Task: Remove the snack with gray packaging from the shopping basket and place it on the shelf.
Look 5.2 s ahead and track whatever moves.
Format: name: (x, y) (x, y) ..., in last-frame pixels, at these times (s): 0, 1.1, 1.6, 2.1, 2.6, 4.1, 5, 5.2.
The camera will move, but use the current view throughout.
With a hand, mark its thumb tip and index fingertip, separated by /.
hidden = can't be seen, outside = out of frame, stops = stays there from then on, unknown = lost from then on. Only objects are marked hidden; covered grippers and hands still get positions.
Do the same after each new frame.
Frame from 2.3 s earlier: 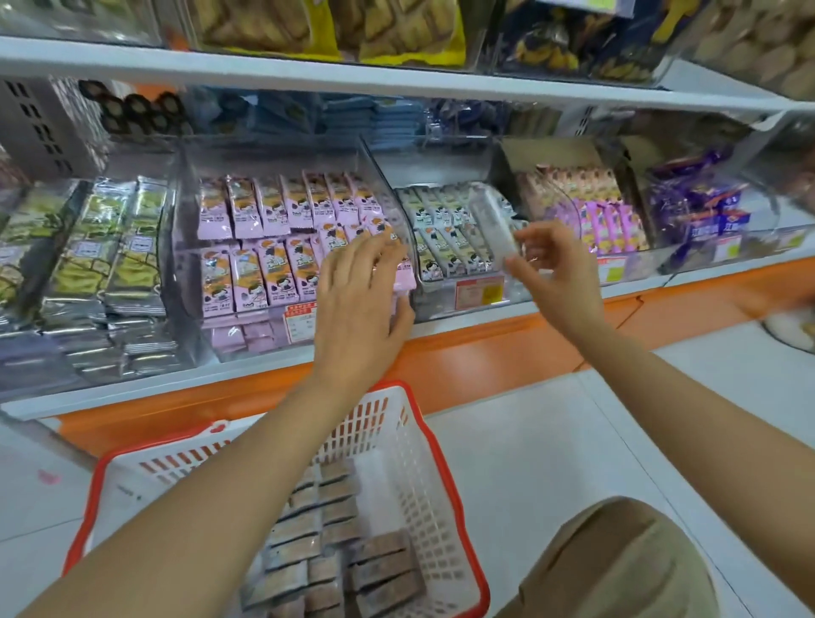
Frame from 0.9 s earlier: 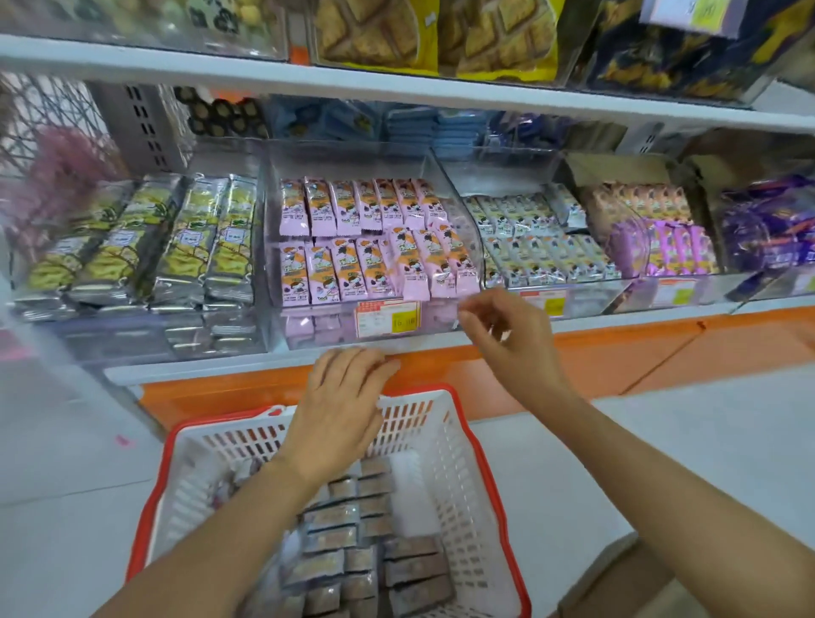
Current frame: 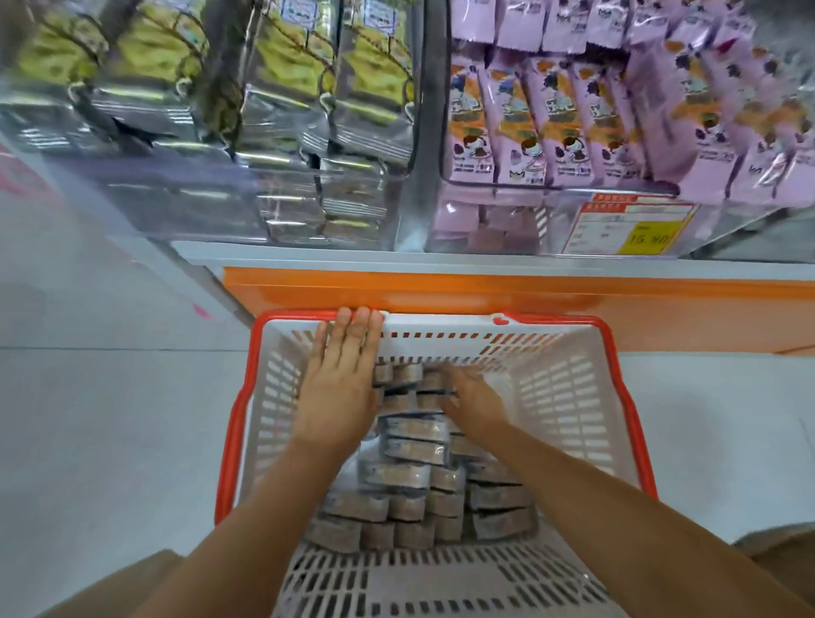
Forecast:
gray snack packet: (437, 380) (520, 342) outside outside outside hidden outside outside
gray snack packet: hidden hidden hidden hidden hidden (430, 405) (689, 332) outside
left hand: (371, 390)/(371, 311) (546, 363)/(535, 338) (733, 264)/(790, 165) (618, 266)/(706, 143) (608, 263)/(705, 145) (385, 382)/(396, 319) (692, 354)/(687, 327) (716, 297)/(758, 211)
right hand: (443, 397)/(438, 366) (560, 370)/(585, 311) outside outside outside (435, 411)/(440, 397) (700, 398)/(746, 363) outside

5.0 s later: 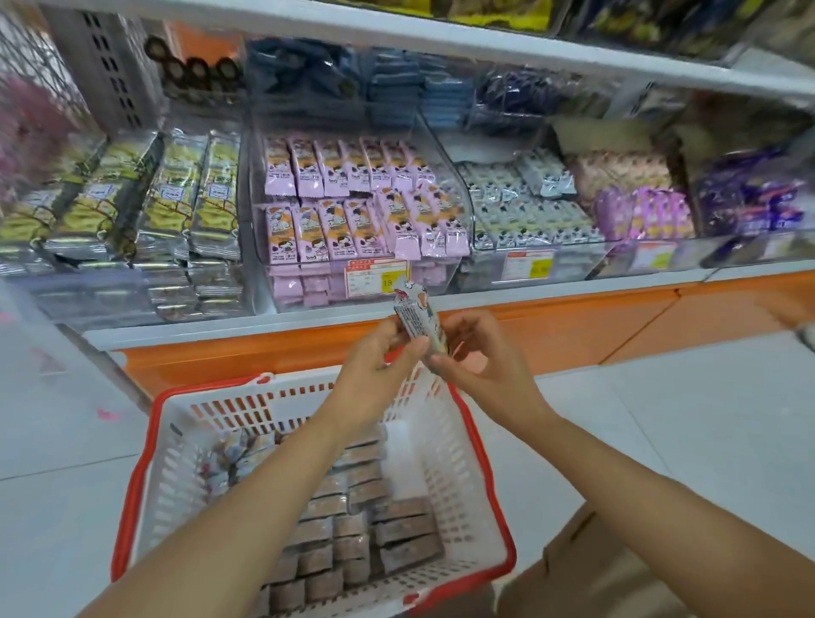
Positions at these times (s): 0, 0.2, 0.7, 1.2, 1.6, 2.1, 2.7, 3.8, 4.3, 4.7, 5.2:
gray snack packet: (419, 324) (489, 252) (527, 167) (524, 173) stops
gray snack packet: hidden hidden hidden hidden hidden hidden (319, 480) (444, 276) (512, 166) (502, 170) (508, 176)
left hand: (424, 335)/(428, 324) (416, 300)/(424, 257) (397, 302)/(404, 240) (389, 309)/(405, 238) (337, 379)/(349, 317) (246, 445)/(265, 382) (256, 455)/(267, 382) (426, 299)/(415, 274) (381, 313)/(392, 241) (373, 317)/(390, 241) (332, 366)/(339, 306)
right hand: (430, 357)/(445, 332) (500, 281)/(516, 263) (530, 174)/(541, 164) (512, 182)/(514, 173) (396, 331)/(392, 325) (335, 457)/(335, 436) (326, 483)/(333, 462) (457, 310)/(473, 282) (514, 178)/(525, 167) (506, 181)/(516, 170) (408, 311)/(402, 304)

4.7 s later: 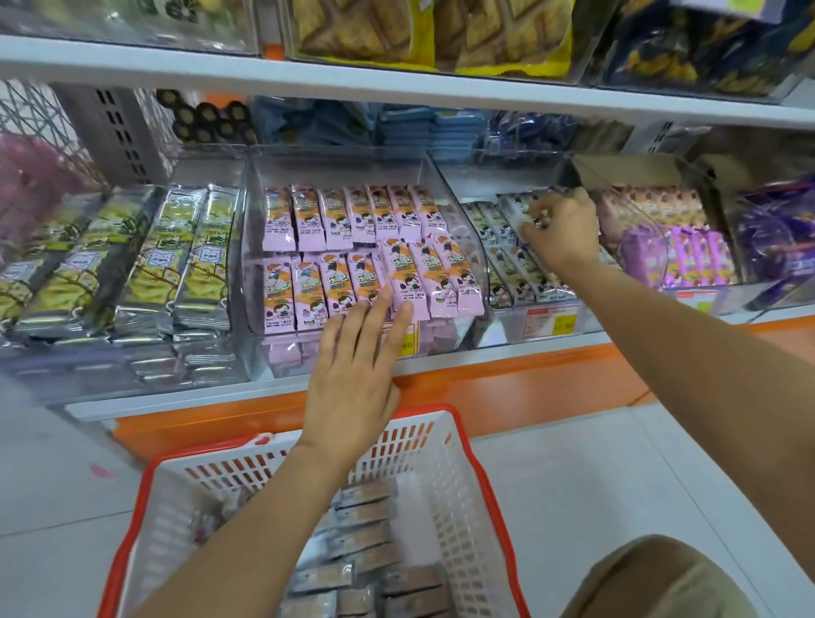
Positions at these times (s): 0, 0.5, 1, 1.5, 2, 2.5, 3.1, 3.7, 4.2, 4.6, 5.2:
gray snack packet: hidden hidden (319, 576) (315, 578) (333, 506) (376, 424) (526, 217) (503, 220) stops
gray snack packet: hidden hidden (301, 609) (301, 609) (301, 609) (301, 609) (301, 609) (301, 609) (301, 609) (301, 609) (307, 566)
left hand: (377, 381)/(395, 301) (330, 442)/(339, 374) (252, 511)/(253, 442) (252, 509)/(253, 443) (289, 504)/(285, 438) (371, 431)/(383, 411) (375, 383)/(383, 305) (366, 384)/(383, 305) (282, 480)/(293, 413) (242, 521)/(246, 443) (256, 502)/(244, 435)
right hand: (522, 226)/(532, 213) (414, 383)/(407, 377) (347, 557)/(347, 537) (341, 578)/(337, 557) (348, 503)/(346, 487) (387, 465)/(399, 423) (532, 237)/(542, 227) (508, 230)/(512, 219) (371, 457)/(365, 450) (326, 577)/(326, 550) (313, 565)/(320, 543)

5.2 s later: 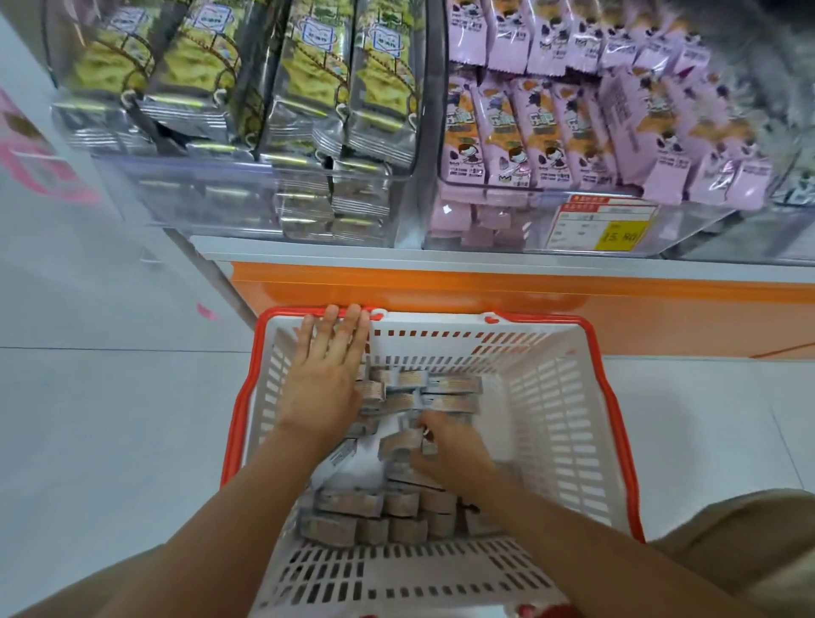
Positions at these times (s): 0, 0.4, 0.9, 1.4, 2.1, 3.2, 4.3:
gray snack packet: (402, 442) (472, 389) (654, 323) outside outside stops
gray snack packet: hidden (427, 483) (427, 483) (427, 483) (427, 483) (417, 474) (691, 328)
left hand: (361, 376)/(359, 308) (443, 386)/(438, 318) (654, 329)/(637, 296) (538, 276)/(596, 171) (539, 281)/(605, 171) (365, 384)/(379, 315) (692, 340)/(682, 309)
right hand: (409, 443)/(414, 425) (489, 376)/(495, 354) (639, 369)/(678, 316) outside outside (440, 485)/(437, 463) (670, 379)/(703, 323)

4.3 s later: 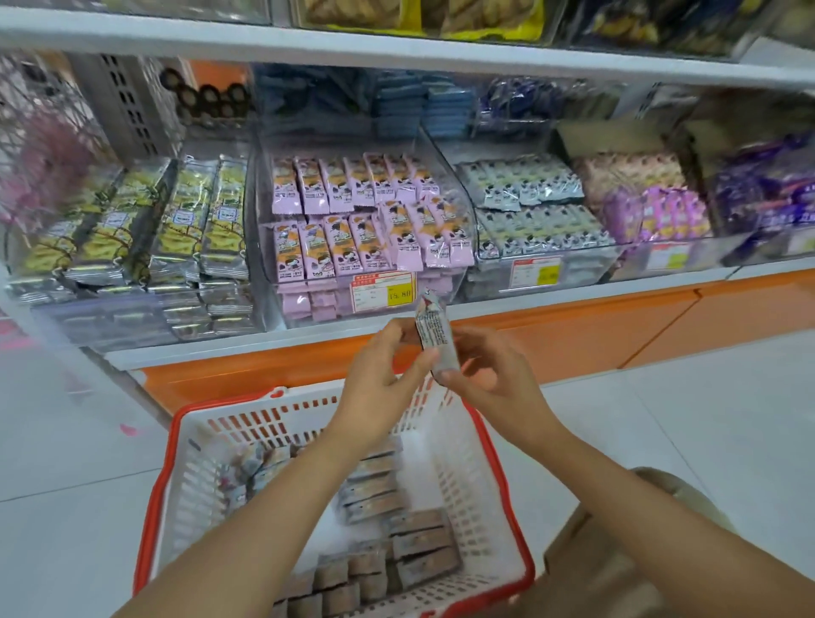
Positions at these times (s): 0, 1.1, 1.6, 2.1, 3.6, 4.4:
gray snack packet: (436, 336) (469, 182) stops
gray snack packet: (367, 561) (367, 561) (367, 561) (339, 550) (520, 187) (597, 214)
left hand: (437, 343)/(433, 327) (376, 319)/(383, 248) (294, 442)/(297, 381) (271, 462)/(272, 393) (388, 314)/(382, 254) (377, 315)/(380, 247)
right hand: (439, 371)/(446, 332) (478, 181)/(474, 177) (354, 444)/(349, 433) (366, 564)/(369, 544) (531, 212)/(544, 198) (595, 218)/(612, 204)

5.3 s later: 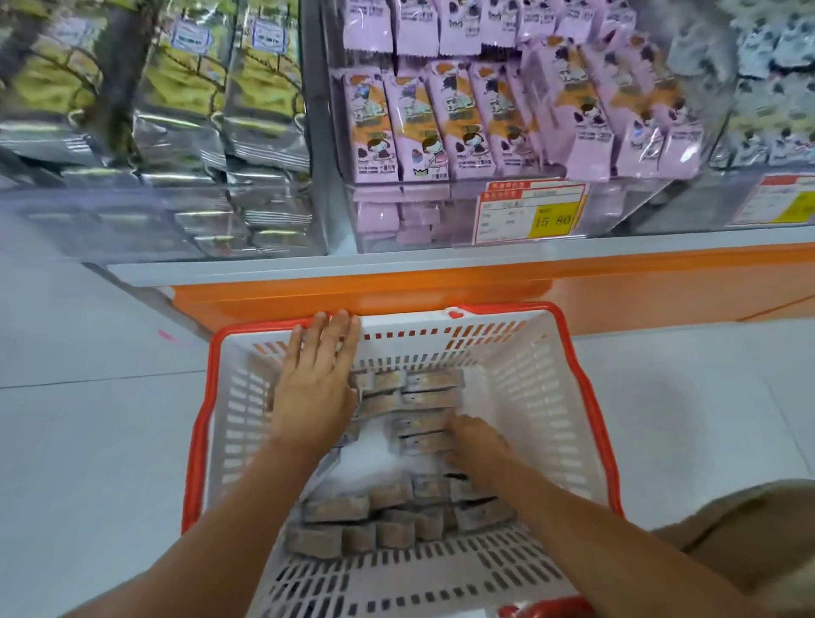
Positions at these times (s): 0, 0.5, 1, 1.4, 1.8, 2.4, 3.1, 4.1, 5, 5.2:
gray snack packet: (425, 443) (422, 444) (443, 413) (508, 378) (656, 324) outside outside stops
gray snack packet: (422, 423) (422, 423) (422, 423) (422, 423) (422, 423) (422, 423) (422, 423) (415, 427) (512, 402) (559, 369)
left hand: (342, 385)/(346, 318) (342, 385)/(346, 320) (360, 390)/(352, 327) (504, 388)/(500, 377) (659, 350)/(626, 289) (512, 274)/(577, 163) (430, 398)/(464, 313) (361, 376)/(364, 320) (501, 398)/(508, 379) (549, 377)/(556, 365)
right hand: (450, 448)/(448, 427) (445, 456)/(442, 431) (443, 413)/(454, 388) (514, 380)/(551, 326) (658, 395)/(701, 342) outside (627, 330)/(627, 303) (444, 449)/(438, 422) (533, 399)/(571, 342) (561, 431)/(601, 367)

